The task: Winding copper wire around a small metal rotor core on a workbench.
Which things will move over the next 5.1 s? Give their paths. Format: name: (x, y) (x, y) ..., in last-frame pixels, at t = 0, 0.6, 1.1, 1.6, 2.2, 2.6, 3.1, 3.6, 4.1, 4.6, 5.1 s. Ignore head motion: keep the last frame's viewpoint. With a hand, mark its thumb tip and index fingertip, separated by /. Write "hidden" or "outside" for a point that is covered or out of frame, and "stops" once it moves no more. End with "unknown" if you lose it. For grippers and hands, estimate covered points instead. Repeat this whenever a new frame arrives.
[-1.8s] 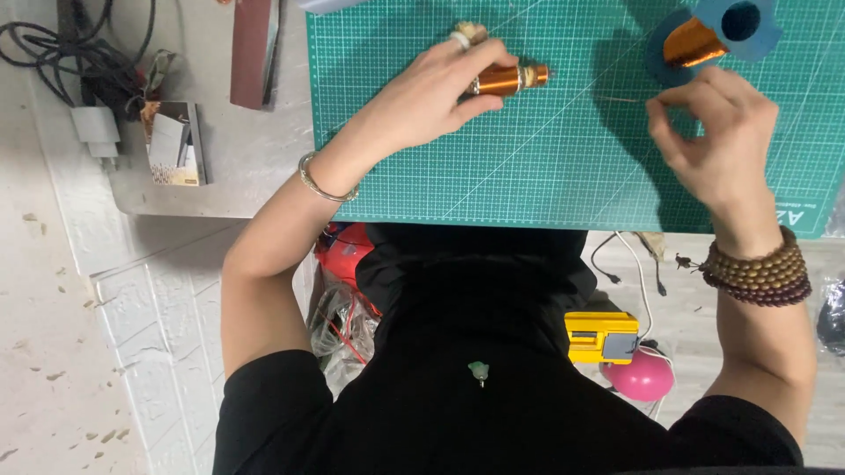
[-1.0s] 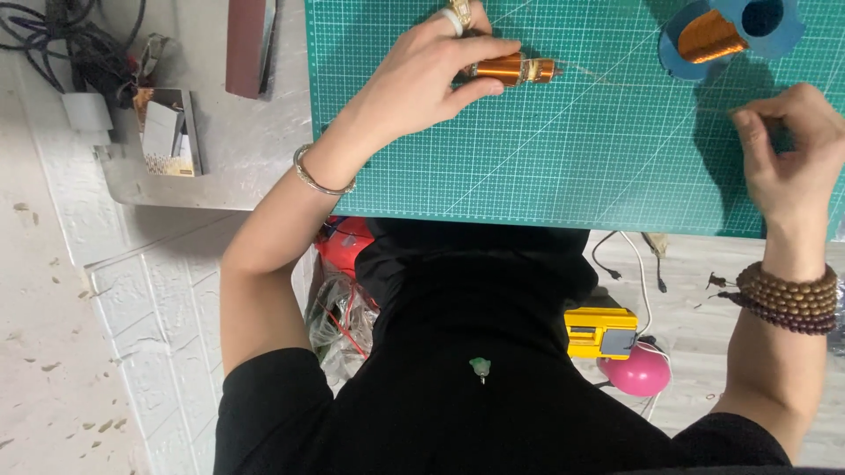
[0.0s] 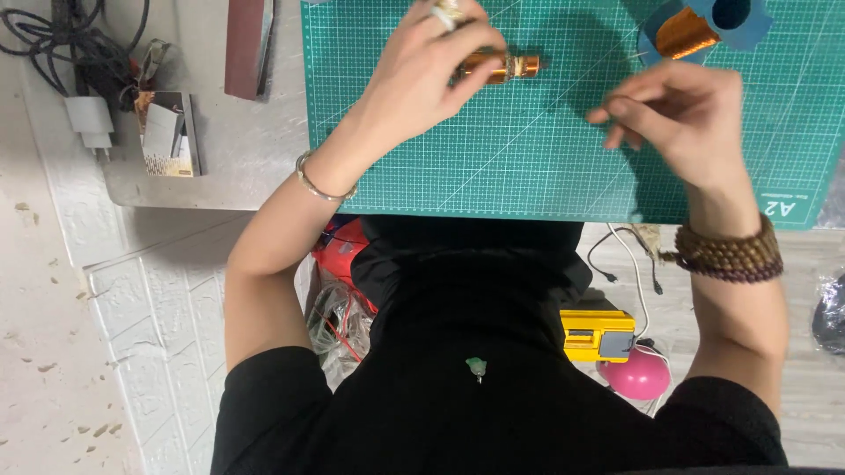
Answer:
thin copper wire strand: (621, 87) (550, 104) (531, 121) (548, 61) (536, 54) (525, 51) (523, 49) (523, 49) (515, 50) stops
left hand: (499, 58)/(494, 50) (543, 130)/(529, 101) (503, 130)/(500, 127) (463, 89)/(455, 63) (487, 55)/(485, 55) (477, 40)/(477, 48) stops
right hand: (608, 104)/(610, 106) (553, 101)/(560, 107) (558, 108)/(568, 119) (562, 51)/(570, 69) (553, 37)/(550, 49) (551, 38)/(549, 55) (551, 38)/(547, 54) (549, 35)/(551, 46) (542, 45)/(546, 49) (536, 54)/(545, 56) (533, 54)/(537, 57)

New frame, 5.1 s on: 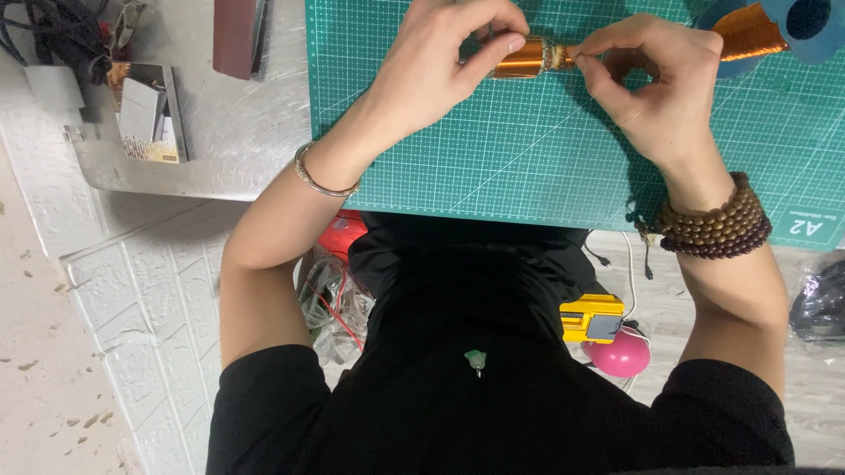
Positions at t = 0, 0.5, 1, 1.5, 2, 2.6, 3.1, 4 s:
copper-wound metal rotor: (519, 58) (520, 58) (520, 58) (519, 58) (521, 54) (520, 55) (514, 58) (508, 75)
thin copper wire strand: (557, 49) (537, 53) (542, 51) (536, 58) (544, 56) (535, 55) (402, 68) hidden
left hand: (520, 36)/(518, 40) (515, 37)/(514, 39) (494, 59)/(498, 51) (493, 60)/(495, 54) (491, 62)/(497, 52) (455, 59)/(454, 56) (196, 93)/(201, 96) (471, 345)/(459, 326)
right hand: (580, 50)/(584, 55) (544, 67)/(556, 54) (561, 53)/(566, 46) (552, 66)/(561, 58) (576, 57)/(589, 56) (585, 55)/(593, 51) (597, 42)/(592, 35) (510, 174)/(487, 179)

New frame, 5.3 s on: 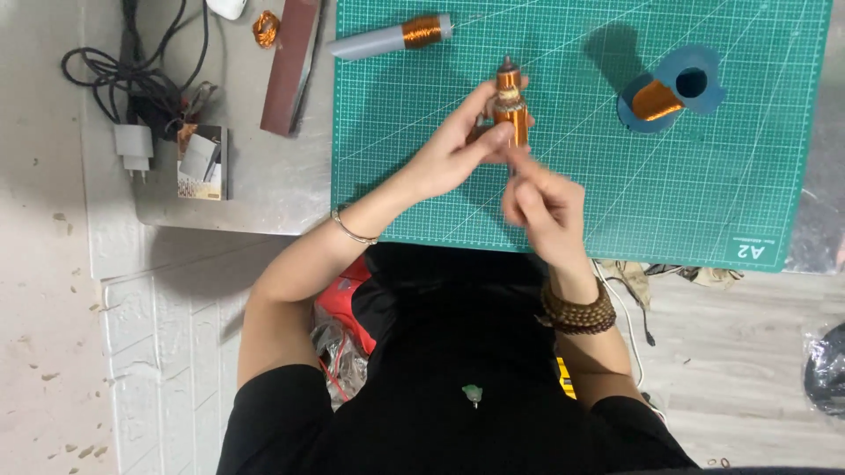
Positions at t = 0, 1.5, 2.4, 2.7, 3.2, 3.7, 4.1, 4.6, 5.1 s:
copper-wound metal rotor: (511, 123) (485, 128) (495, 127) (492, 126) (485, 142) (480, 152) (502, 141) (493, 148) (504, 133)
left hand: (511, 126)/(525, 80) (490, 119)/(501, 89) (508, 126)/(509, 86) (501, 120)/(507, 84) (492, 125)/(516, 105) (503, 135)/(488, 167) (517, 159)/(516, 155) (509, 176)/(517, 147) (507, 151)/(514, 122)
right hand: (518, 180)/(509, 148) (492, 169)/(508, 209) (503, 172)/(519, 214) (515, 169)/(511, 204) (562, 191)/(540, 209) (618, 194)/(614, 227) (555, 171)/(581, 142) (514, 175)/(522, 179) (534, 150)/(538, 149)

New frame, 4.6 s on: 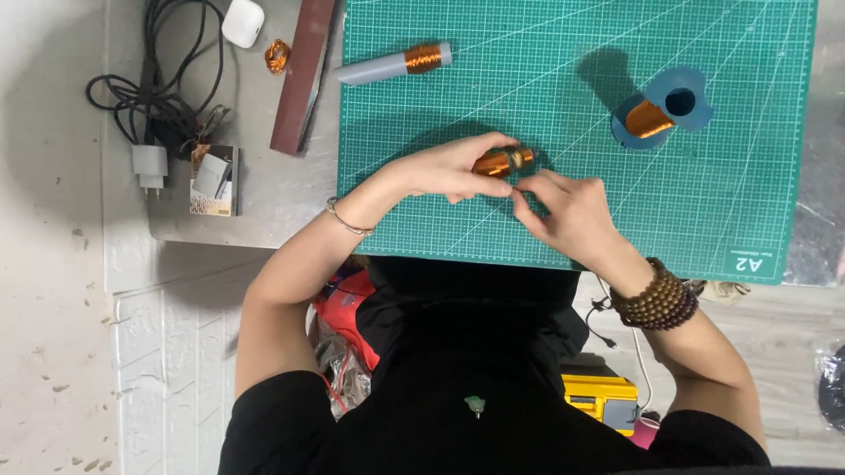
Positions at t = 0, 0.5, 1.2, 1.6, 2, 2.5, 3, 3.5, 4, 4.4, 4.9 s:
copper-wound metal rotor: (490, 165) (500, 151) (500, 144) stops
thin copper wire strand: hidden (527, 160) (565, 159) (615, 164) (643, 168) (624, 165) (603, 162) (581, 158) (580, 189) (562, 155) (557, 154)
left hand: (506, 191)/(513, 164) (504, 167)/(510, 140) (503, 158)/(511, 131) (503, 157)/(514, 129) (505, 154)/(517, 136) (509, 151)/(517, 143) (507, 151)/(512, 145) (505, 143)/(507, 139) (508, 142)/(507, 140) (516, 139)/(515, 134) (526, 137)/(525, 133)
right hand: (511, 190)/(519, 194) (530, 166)/(533, 166) (596, 162)/(594, 170) (657, 169)/(654, 177) (684, 169)/(687, 182) (680, 169)/(675, 171) (565, 148)/(549, 137) (615, 158)/(626, 178) (600, 201)/(590, 195) (565, 170)/(560, 165) (550, 161)/(556, 162)

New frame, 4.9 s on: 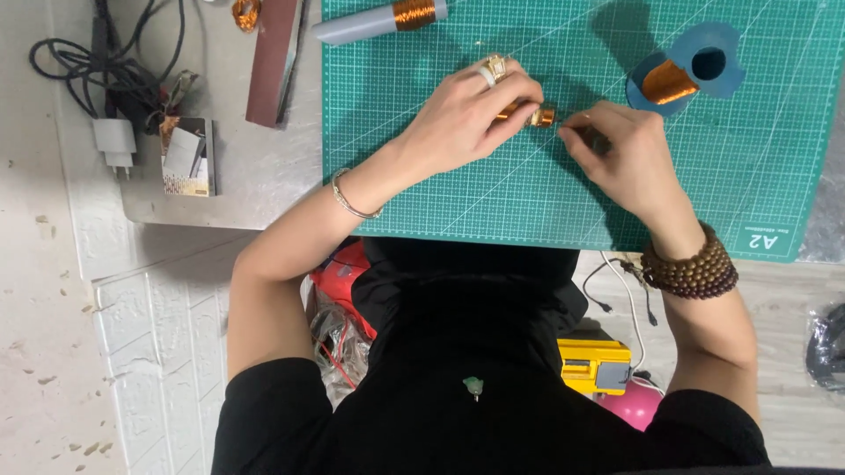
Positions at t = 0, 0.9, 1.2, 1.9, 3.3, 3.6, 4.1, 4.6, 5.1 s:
thin copper wire strand: (568, 123) (562, 118) (562, 119) (551, 125) (550, 128) (548, 126) (543, 126) stops
left hand: (534, 106)/(534, 101) (528, 135)/(491, 130) (541, 138)/(544, 115) (526, 124)/(522, 127) (491, 129)/(502, 100) (490, 126)/(502, 101) (490, 125)/(505, 96) stops
right hand: (560, 131)/(566, 132) (569, 112)/(573, 129) (568, 116)/(567, 131) (567, 126)/(565, 131) (557, 124)/(558, 134) (555, 125)/(558, 138) (549, 127)/(553, 135) (545, 128)/(552, 121) (543, 122)/(549, 121)

